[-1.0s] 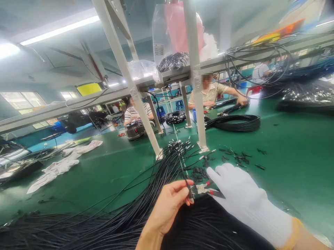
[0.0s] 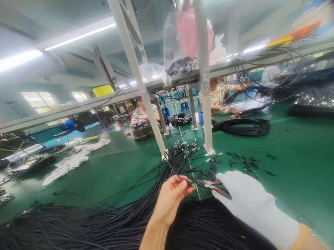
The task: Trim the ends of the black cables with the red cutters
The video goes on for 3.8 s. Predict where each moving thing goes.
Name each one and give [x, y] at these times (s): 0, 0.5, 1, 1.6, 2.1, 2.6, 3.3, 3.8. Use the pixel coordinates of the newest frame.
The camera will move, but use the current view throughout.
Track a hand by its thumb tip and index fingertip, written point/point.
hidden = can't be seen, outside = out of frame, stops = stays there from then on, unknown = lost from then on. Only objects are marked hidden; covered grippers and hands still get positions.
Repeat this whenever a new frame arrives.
right hand: [217, 188]/[222, 183] [217, 190]/[219, 178] [216, 189]/[217, 174] [216, 188]/[217, 174] [214, 189]/[218, 182] [214, 190]/[221, 187] [213, 190]/[219, 187] [214, 189]/[217, 185]

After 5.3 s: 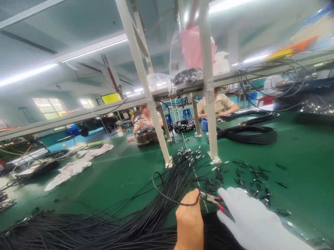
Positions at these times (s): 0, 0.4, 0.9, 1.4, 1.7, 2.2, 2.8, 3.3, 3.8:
red-handled cutters: [215, 201] [214, 203] [219, 204] [220, 195] [220, 196] [218, 202] [217, 207] [218, 206] [220, 205]
black cable: [175, 202] [177, 205] [180, 206] [184, 181] [188, 184] [192, 186] [194, 188] stops
left hand: [198, 200]/[202, 190] [196, 201]/[203, 189] [199, 202]/[204, 191] [193, 185]/[194, 193] [194, 186]/[194, 193] [197, 188]/[197, 196] [201, 191]/[198, 201] [200, 191]/[198, 203] [211, 202]/[209, 210]
right hand: [225, 204]/[222, 195] [225, 206]/[227, 206] [228, 205]/[227, 204] [225, 198]/[224, 190] [226, 195]/[222, 182] [226, 200]/[218, 184] [227, 205]/[218, 190] [226, 203]/[219, 188] [229, 204]/[227, 202]

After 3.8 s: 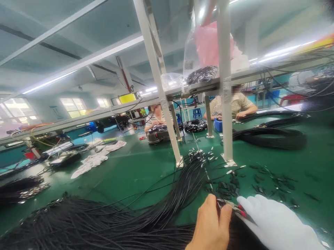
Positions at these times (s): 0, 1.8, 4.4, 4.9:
red-handled cutters: [236, 209] [274, 169] hidden hidden
black cable: [210, 188] [221, 187] [205, 187] [214, 193]
left hand: [227, 204]/[224, 212] [227, 195]/[235, 208] [215, 194]/[217, 197] [218, 201]/[216, 193]
right hand: [246, 209]/[244, 207] [272, 171]/[274, 178] unknown

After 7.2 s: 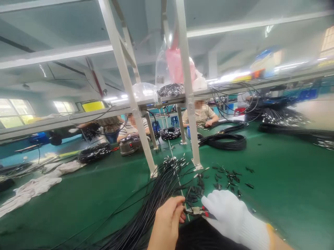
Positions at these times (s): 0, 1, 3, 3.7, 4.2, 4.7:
red-handled cutters: [200, 212] [197, 205] hidden [223, 177] [223, 179] [221, 180]
black cable: [182, 195] [182, 197] [185, 199] [184, 201] [172, 188] [165, 165]
left hand: [183, 205]/[189, 203] [187, 200]/[188, 210] [184, 203]/[191, 206] [193, 209]/[189, 214] [186, 189]/[186, 185] [175, 145]/[172, 144]
right hand: [207, 212]/[210, 206] [206, 203]/[200, 187] unknown

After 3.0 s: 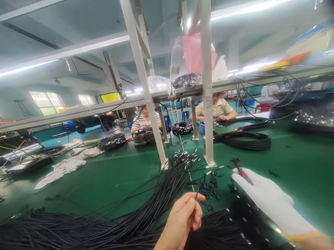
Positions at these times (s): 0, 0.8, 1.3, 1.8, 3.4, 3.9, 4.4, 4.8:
red-handled cutters: hidden [239, 175] [238, 178] [237, 178] hidden [279, 168] [262, 167] [260, 163]
black cable: [197, 192] [196, 195] [183, 181] [176, 157] hidden hidden hidden hidden
black cable: hidden hidden hidden hidden hidden hidden [206, 217] [189, 180]
left hand: [196, 197]/[204, 201] [206, 204]/[201, 208] [199, 183]/[198, 179] [187, 138]/[184, 137] [178, 196]/[176, 192] [171, 190]/[172, 188] [200, 217]/[204, 221] [183, 182]/[185, 183]

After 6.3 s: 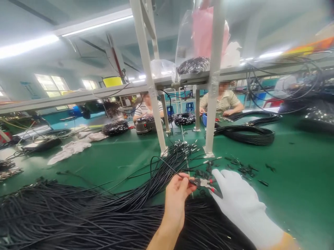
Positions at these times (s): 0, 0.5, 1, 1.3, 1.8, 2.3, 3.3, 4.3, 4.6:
black cable: [172, 169] [173, 171] [173, 171] [173, 171] [172, 171] [172, 171] [167, 178] [183, 171] [185, 172]
left hand: [190, 175]/[190, 178] [191, 177]/[191, 178] [192, 177]/[192, 177] [193, 179]/[193, 179] [192, 178]/[191, 178] [195, 181]/[192, 178] [190, 183]/[190, 180] [193, 180]/[194, 177] [196, 184]/[196, 180]
right hand: [214, 187]/[214, 173] [213, 185]/[214, 169] [211, 185]/[214, 172] [213, 186]/[213, 170] [212, 187]/[216, 183] [213, 188]/[217, 186] [209, 190]/[217, 192] [212, 187]/[211, 172] [215, 188]/[211, 172]

